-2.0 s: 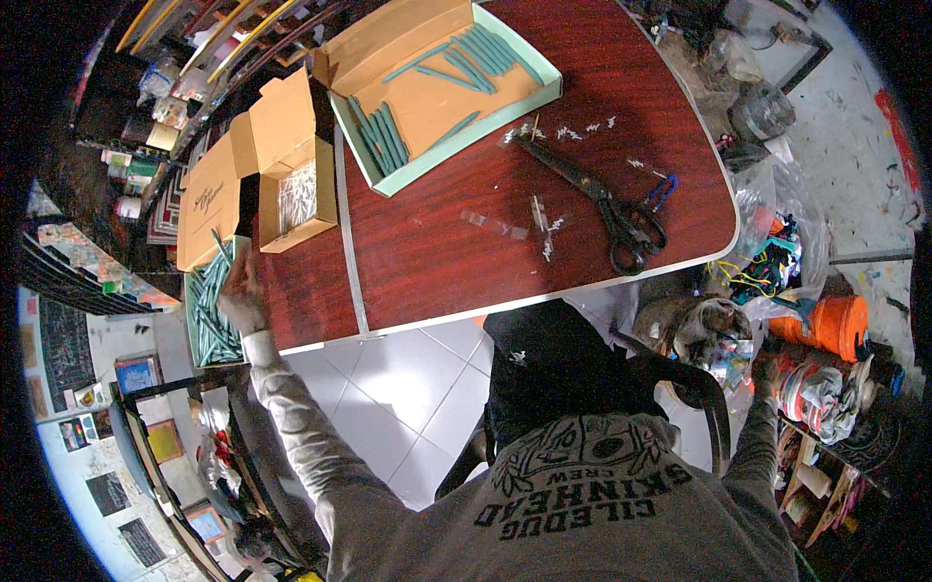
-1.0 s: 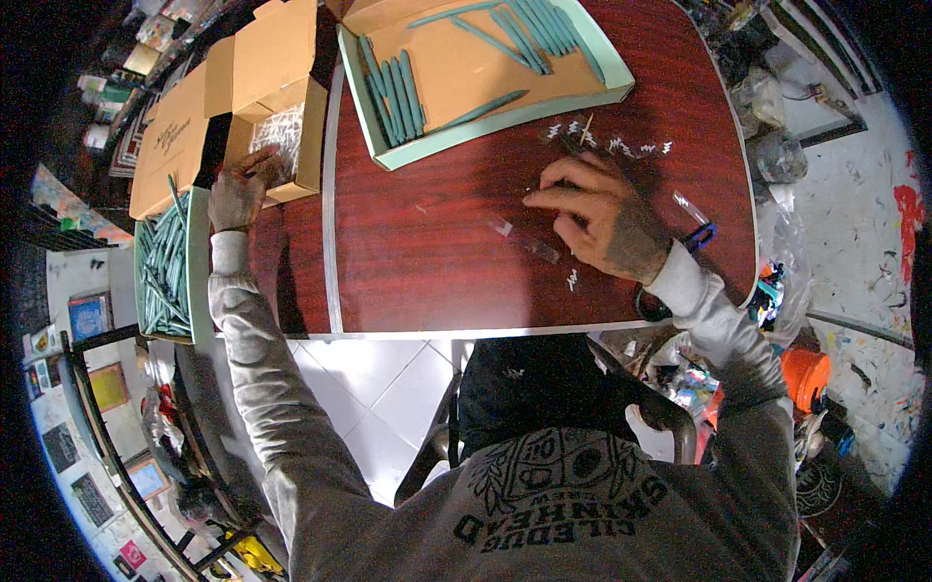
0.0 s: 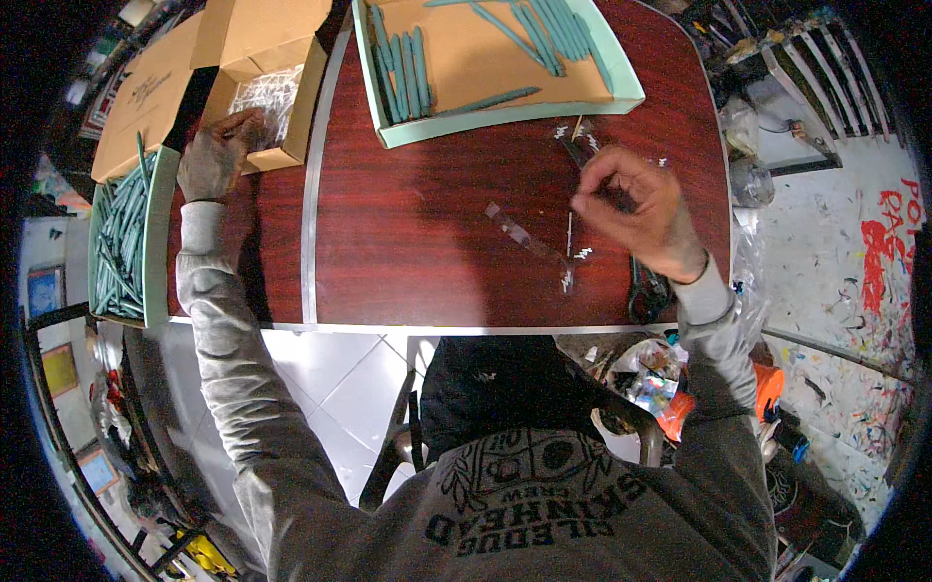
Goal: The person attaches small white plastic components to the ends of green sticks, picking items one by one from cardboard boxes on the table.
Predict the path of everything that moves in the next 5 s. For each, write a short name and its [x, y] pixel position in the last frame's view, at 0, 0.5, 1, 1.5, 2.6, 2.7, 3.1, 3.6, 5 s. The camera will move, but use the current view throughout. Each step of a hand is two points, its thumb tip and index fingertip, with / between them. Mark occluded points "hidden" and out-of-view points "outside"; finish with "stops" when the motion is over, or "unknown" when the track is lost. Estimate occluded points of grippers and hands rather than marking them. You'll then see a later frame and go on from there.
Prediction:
wooden toothpick: [575, 127] [580, 126] [575, 191] [560, 201] [734, 240] hidden hidden hidden hidden
left hand: [240, 130]/[240, 113] [242, 126]/[245, 117] [244, 122]/[237, 115] [236, 123]/[227, 114] [251, 131]/[248, 114] [245, 123]/[244, 114] [267, 123]/[262, 110] [256, 115]/[242, 110] [360, 24]/[346, 8]
right hand: [588, 193]/[592, 184] [599, 142]/[581, 127] [577, 195]/[579, 190] [564, 208]/[563, 204] [750, 232]/[745, 234] [774, 270]/[766, 266] [750, 358]/[751, 356] [673, 223]/[672, 204] [422, 40]/[421, 22]

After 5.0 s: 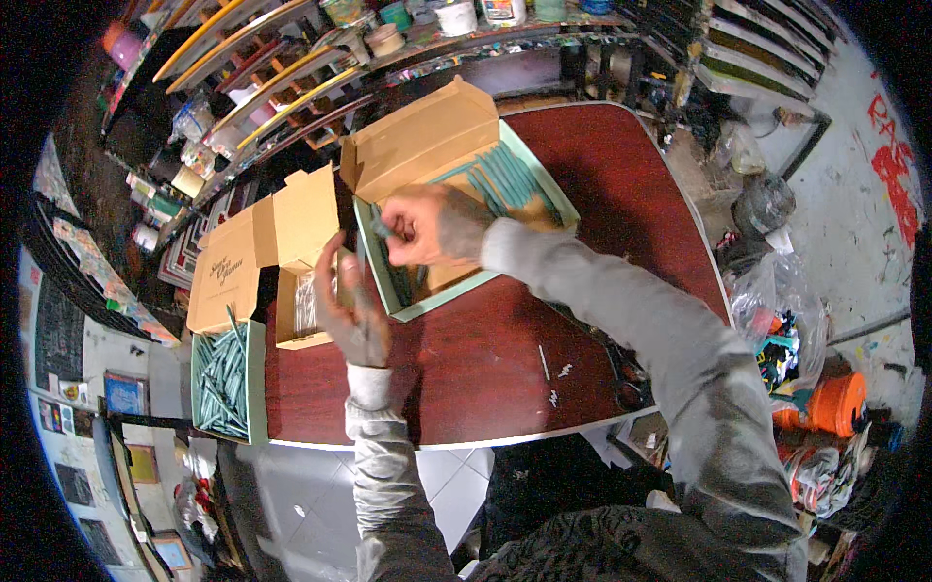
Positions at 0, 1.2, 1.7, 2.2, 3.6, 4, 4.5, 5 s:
green pen-like stick: [384, 230] [474, 286] [383, 379] [308, 446] [358, 440] [403, 466] [369, 476] [248, 359]
left hand: [354, 258]/[346, 239] [420, 286]/[478, 294] [347, 374]/[392, 381] [301, 451]/[335, 462] [340, 435]/[359, 430] [384, 461]/[402, 453] [342, 461]/[359, 453] [260, 329]/[254, 315]
right hand: [405, 243]/[400, 229] [554, 343]/[567, 313] [489, 398]/[502, 402] [413, 489]/[441, 472] [343, 282]/[340, 277] [341, 290]/[337, 286] [305, 279]/[308, 278] [286, 275]/[289, 281]

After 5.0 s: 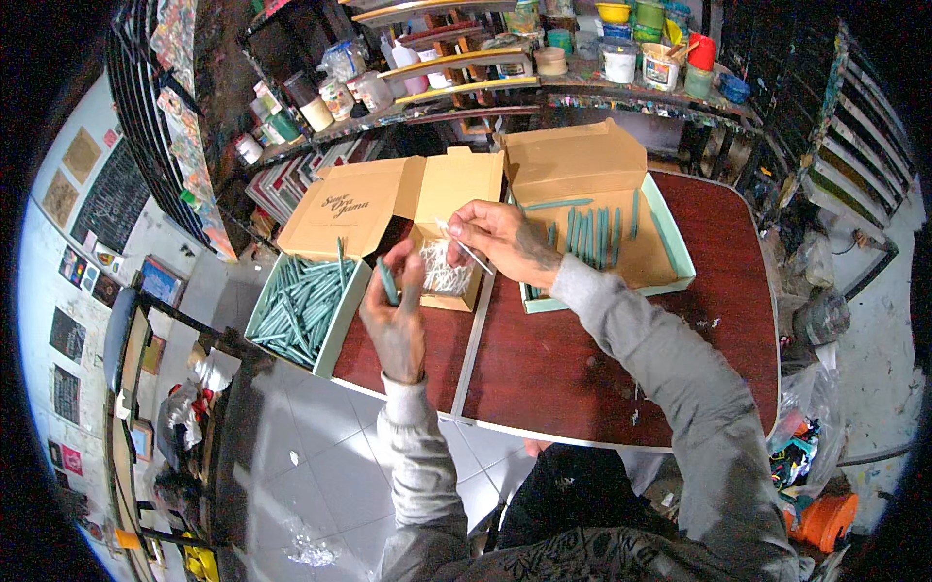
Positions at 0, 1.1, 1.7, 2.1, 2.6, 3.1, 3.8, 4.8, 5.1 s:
green pen-like stick: [390, 285] [604, 144] [639, 175] [657, 200] [671, 222] [673, 223] [681, 231] [686, 240] [690, 239]
clear plastic strip with white decal: [466, 249] [621, 196] [684, 173] [698, 194] [708, 211] [710, 211] [724, 219] [729, 225] [730, 225]
left hand: [421, 262]/[412, 248] [616, 143]/[612, 147] [677, 170]/[675, 179] [687, 202]/[686, 197] [703, 217]/[698, 211] [702, 217]/[698, 208] [712, 209]/[721, 189] [715, 211]/[719, 194] [722, 209]/[721, 194]
right hand: [453, 227]/[450, 234] [627, 203]/[617, 198] [704, 189]/[695, 172] [710, 203]/[700, 192] [713, 222]/[712, 205] [721, 220]/[714, 204] [732, 203]/[743, 189] [735, 211]/[745, 189] [733, 214]/[744, 188]

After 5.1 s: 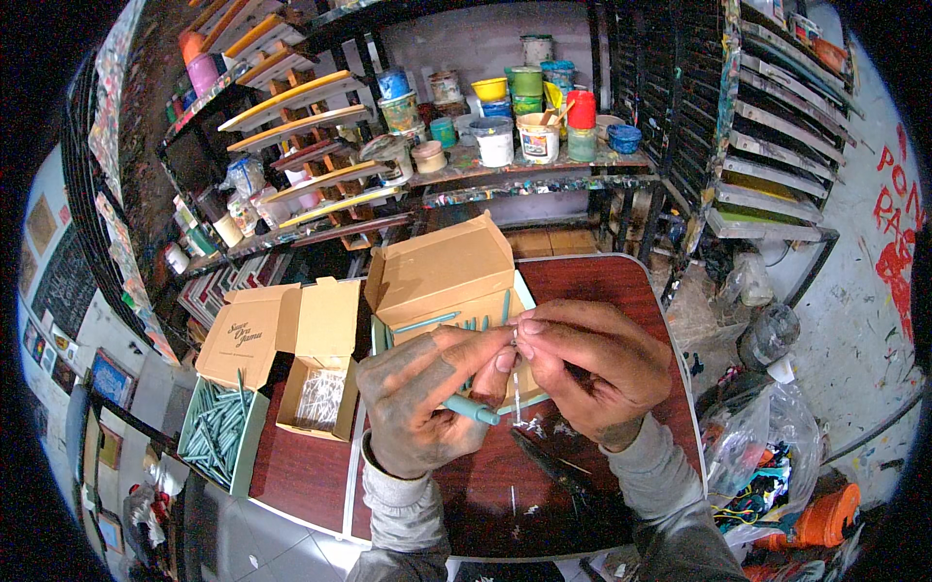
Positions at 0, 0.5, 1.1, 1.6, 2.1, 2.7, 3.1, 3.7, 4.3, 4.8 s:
green pen-like stick: [454, 403] [455, 406] [453, 407] [453, 410] [453, 410] [469, 418] stops
clear plastic strip with white decal: [517, 371] [517, 374] [515, 374] [512, 376] [513, 375] [521, 347] [523, 345] [524, 345] [529, 348] [530, 355]
left hand: [508, 351]/[504, 333] [509, 356]/[504, 338] [511, 353]/[501, 341] [509, 358]/[503, 338] [506, 357]/[504, 336] [505, 368]/[508, 345] [504, 369]/[505, 352] [506, 372]/[506, 348] [511, 373]/[509, 357] [513, 375]/[516, 360]
right hand: [527, 351]/[527, 323] [523, 351]/[536, 333] [522, 350]/[531, 328] [522, 356]/[532, 341] [525, 353]/[539, 327] [530, 351]/[541, 330] [530, 355]/[542, 339] [527, 356]/[544, 334] [529, 364]/[544, 343] [536, 371]/[551, 353]

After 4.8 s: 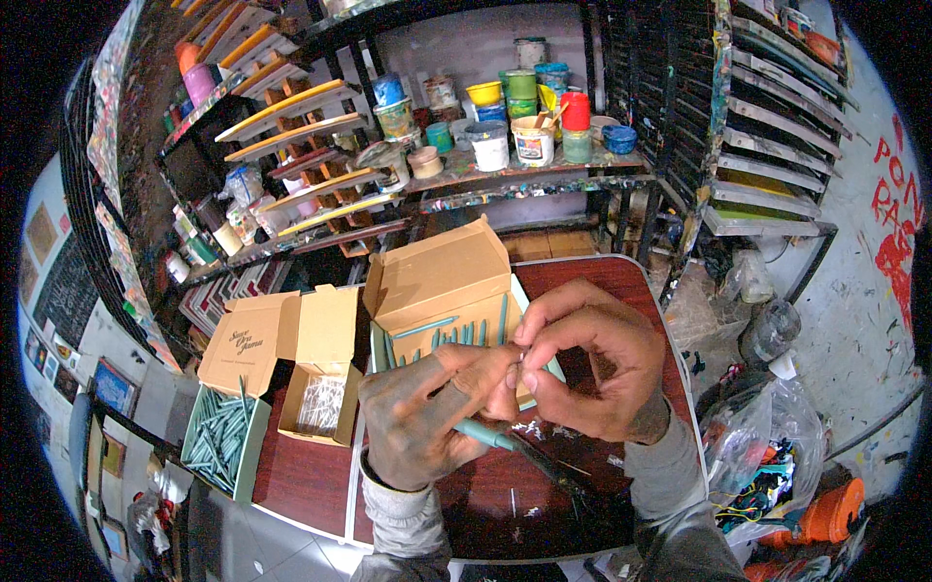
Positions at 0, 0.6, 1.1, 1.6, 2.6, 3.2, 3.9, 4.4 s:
clear plastic strip with white decal: [521, 358] [520, 353] [521, 351] [519, 358] [520, 364] [515, 365] [527, 352] [520, 338]
left hand: [506, 378]/[508, 363] [499, 371]/[503, 355] [505, 376]/[506, 359] [503, 374]/[503, 356] [507, 376]/[507, 355] [502, 368]/[504, 355] [505, 372]/[511, 350] [500, 364]/[505, 339]
right hand: [528, 374]/[542, 356] [527, 362]/[537, 342] [528, 360]/[541, 343] [530, 363]/[535, 341] [526, 371]/[536, 350] [533, 384]/[530, 353] [528, 366]/[546, 333] [526, 355]/[536, 333]

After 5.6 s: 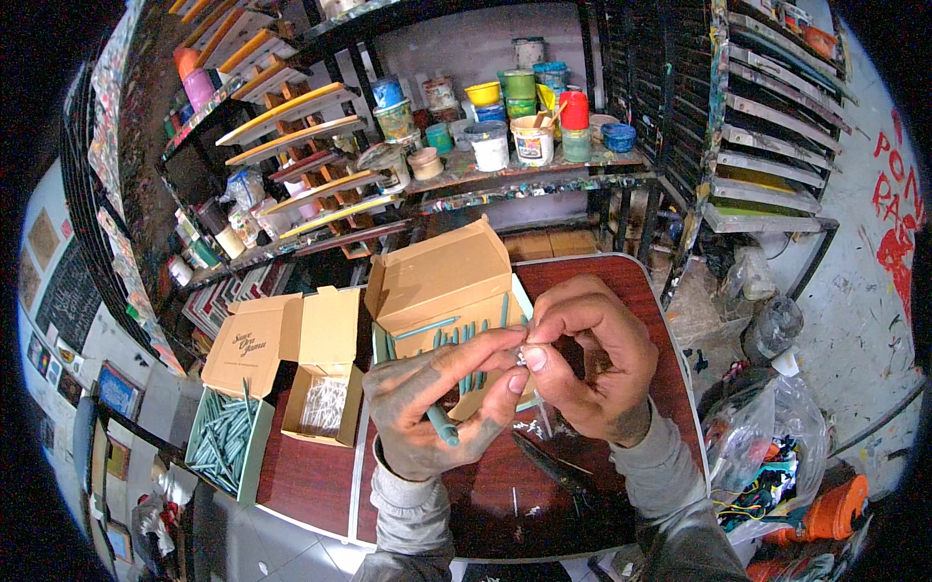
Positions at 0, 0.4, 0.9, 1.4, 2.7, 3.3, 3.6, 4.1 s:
green pen-like stick: [437, 418] [448, 403] [443, 406] [463, 399] [490, 334] [503, 340] [511, 341] [492, 313]
clear plastic strip with white decal: [530, 375] [543, 373] [515, 326] [518, 305] [537, 357] [511, 357] [518, 350] [530, 343]
left hand: [518, 371]/[514, 329] [543, 393]/[523, 338] [514, 352]/[505, 334] [512, 344]/[496, 323] [454, 317]/[469, 281] [488, 328]/[500, 301] [495, 329]/[503, 295] [461, 300]/[477, 278]
right hand: [532, 353]/[544, 334] [539, 347]/[554, 327] [533, 351]/[546, 302] [530, 332]/[531, 316] [546, 348]/[536, 337] [533, 358]/[523, 347] [532, 354]/[524, 343] [540, 340]/[536, 325]

